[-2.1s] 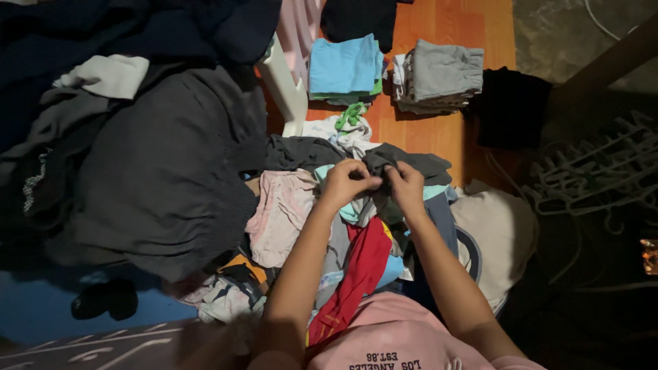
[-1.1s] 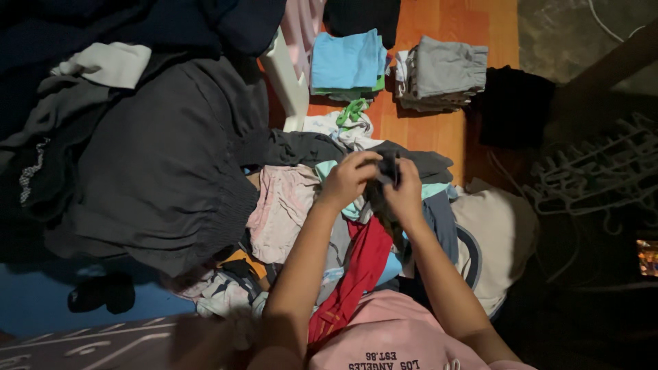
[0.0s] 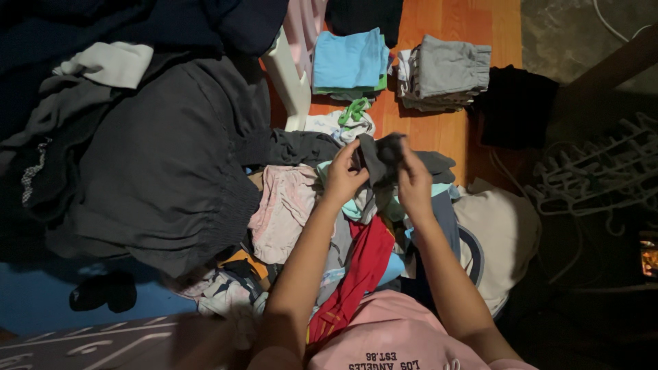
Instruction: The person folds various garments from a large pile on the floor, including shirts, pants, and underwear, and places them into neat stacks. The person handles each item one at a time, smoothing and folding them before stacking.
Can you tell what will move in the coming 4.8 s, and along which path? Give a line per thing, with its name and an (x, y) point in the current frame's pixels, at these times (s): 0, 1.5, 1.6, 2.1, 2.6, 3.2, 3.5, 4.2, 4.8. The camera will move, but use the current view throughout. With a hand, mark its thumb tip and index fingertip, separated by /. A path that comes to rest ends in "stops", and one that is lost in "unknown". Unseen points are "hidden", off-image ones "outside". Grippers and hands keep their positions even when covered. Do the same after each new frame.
small dark gray pants: (385, 164) (373, 168) (374, 167) (394, 163) (405, 161) (402, 168) (346, 192) (359, 171) (372, 174)
left hand: (367, 170)/(359, 141) (336, 148)/(329, 137) (338, 147)/(334, 136) (321, 144)/(311, 133) (319, 149)/(310, 140) (345, 154)/(383, 153) (316, 170)/(348, 148) (307, 155)/(342, 144) (349, 153)/(345, 156)
right hand: (400, 168)/(400, 140) (430, 180)/(429, 177) (430, 184)/(432, 175) (465, 172)/(466, 156) (496, 140)/(485, 134) (405, 132)/(406, 129) (289, 207)/(285, 199) (404, 154)/(403, 140) (395, 167)/(397, 152)

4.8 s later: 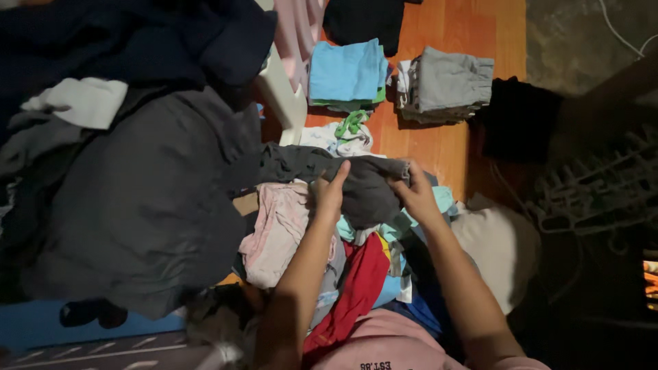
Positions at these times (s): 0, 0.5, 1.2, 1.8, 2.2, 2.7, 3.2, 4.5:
small dark gray pants: (368, 188) (439, 104) (454, 82) (455, 93) stops
white printed tank top with green trim: (353, 134) (353, 134) (353, 134) (351, 133) (356, 123) (377, 203) (407, 239) (452, 247)
left hand: (345, 165)/(341, 165) (317, 163)/(320, 162) (338, 165)/(329, 161) (342, 167)/(332, 162) (366, 174)/(330, 147) (358, 183)/(346, 159) (400, 217)/(387, 195) (404, 232)/(405, 222)
right hand: (392, 180)/(395, 165) (469, 98)/(494, 80) (440, 75)/(466, 53) (359, 138)/(360, 134) (381, 140)/(379, 123) (395, 194)/(402, 175) (421, 190)/(397, 183) (444, 190)/(437, 176)

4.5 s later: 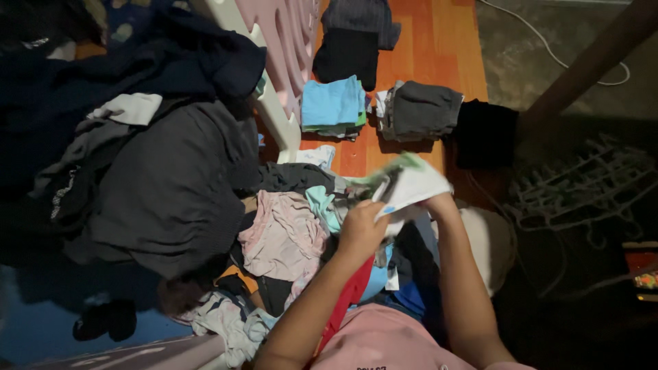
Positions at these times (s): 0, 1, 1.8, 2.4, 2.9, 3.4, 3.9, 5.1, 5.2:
white printed tank top with green trim: (409, 187) (415, 204) (374, 190) (380, 181) (379, 173) (398, 156) (392, 189) (371, 193) (377, 195)
left hand: (389, 212)/(389, 203) (450, 292)/(463, 274) (333, 189)/(333, 194) (372, 185)/(381, 159) (325, 167)/(322, 168) (349, 178)/(338, 182) (335, 158)/(318, 157) (305, 198)/(302, 187) (311, 201)/(312, 195)
right hand: (421, 176)/(414, 165) (398, 202)/(393, 188) (436, 192)/(429, 189) (378, 219)/(418, 169) (458, 171)/(446, 153) (457, 153)/(458, 128) (459, 168)/(475, 152) (437, 199)/(432, 194) (446, 204)/(442, 190)

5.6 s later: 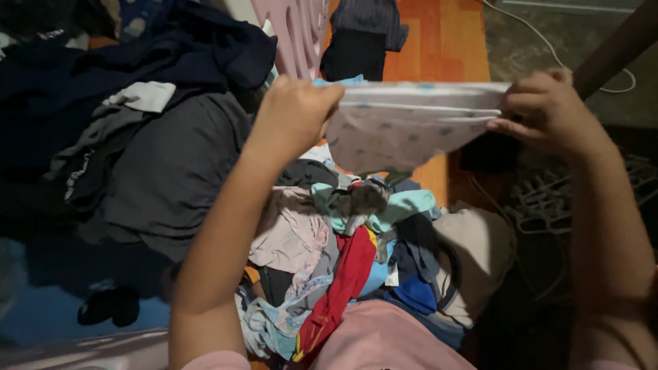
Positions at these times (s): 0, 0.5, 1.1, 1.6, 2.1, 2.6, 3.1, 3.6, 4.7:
white printed tank top with green trim: (403, 125) (406, 122) (410, 119) (380, 174) (434, 166) (473, 123) (418, 159) (390, 212) (402, 232)
left hand: (331, 110)/(332, 103) (322, 92)/(314, 79) (304, 100)/(292, 91) (377, 128)/(380, 114) (395, 202)/(391, 194) (346, 176)/(347, 157) (318, 140)/(314, 132) (391, 169)/(389, 161) (386, 189)/(394, 181)
right hand: (493, 130)/(507, 120) (505, 117)/(510, 108) (530, 105)/(546, 107) (447, 154)/(452, 95) (464, 110)/(456, 107) (585, 51)/(573, 60) (511, 161)/(500, 160) (401, 191)/(410, 168) (451, 158)/(448, 141)

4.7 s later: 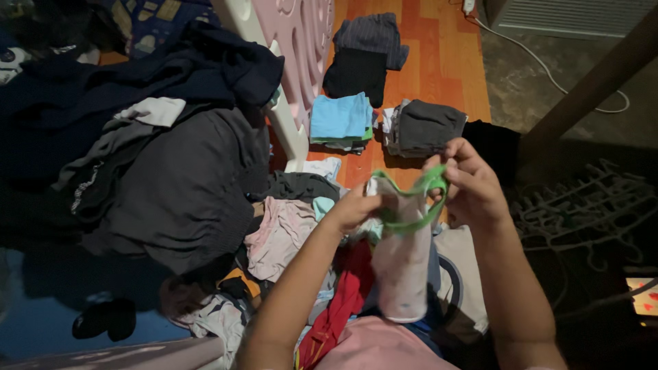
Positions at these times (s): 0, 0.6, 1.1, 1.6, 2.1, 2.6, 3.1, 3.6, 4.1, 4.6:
white printed tank top with green trim: (403, 242) (411, 223) (398, 212) (392, 214) (404, 209) (384, 187) (387, 192) (385, 171) (381, 185) (390, 184)
left hand: (388, 199)/(396, 191) (385, 249)/(397, 231) (344, 179)/(331, 163) (353, 186)/(359, 178) (376, 210)/(369, 201) (333, 160)/(333, 151) (335, 161)/(332, 147) (336, 159)/(343, 145) (318, 155)/(327, 132) (334, 166)/(341, 149)
right hand: (452, 169)/(450, 153) (459, 160)/(470, 143) (474, 160)/(457, 146) (423, 186)/(423, 174) (447, 171)/(449, 161) (448, 166)/(442, 154) (442, 171)/(440, 161) (454, 165)/(456, 152) (452, 165)/(453, 159) (458, 160)/(459, 160)

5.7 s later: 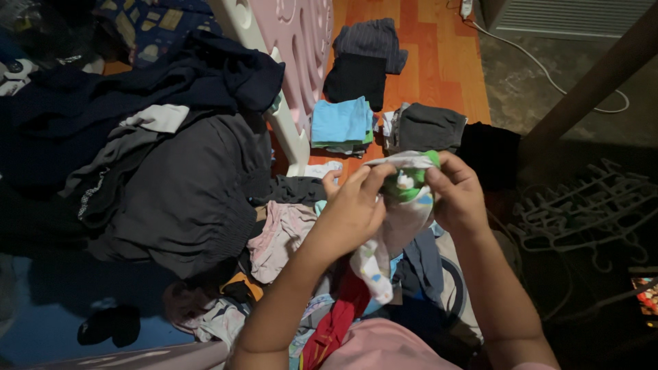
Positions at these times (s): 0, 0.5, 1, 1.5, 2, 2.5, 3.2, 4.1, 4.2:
white printed tank top with green trim: (399, 214) (402, 200) (401, 187) (414, 194) (427, 198) (363, 261) (362, 227) (382, 194) (383, 202)
left hand: (383, 202)/(392, 168) (377, 202)/(380, 184) (326, 184)/(334, 179) (333, 223)/(338, 212) (339, 211)/(325, 206) (337, 185)/(352, 174) (332, 190)/(353, 161) (332, 208)/(334, 187) (325, 205)/(326, 192)
right hand: (432, 172)/(425, 167) (446, 167)/(441, 162) (481, 148)/(486, 137) (507, 160)/(527, 137) (533, 185)/(543, 174) (440, 168)/(396, 186) (382, 210)/(353, 210) (431, 199)/(432, 176) (441, 195)/(441, 183)

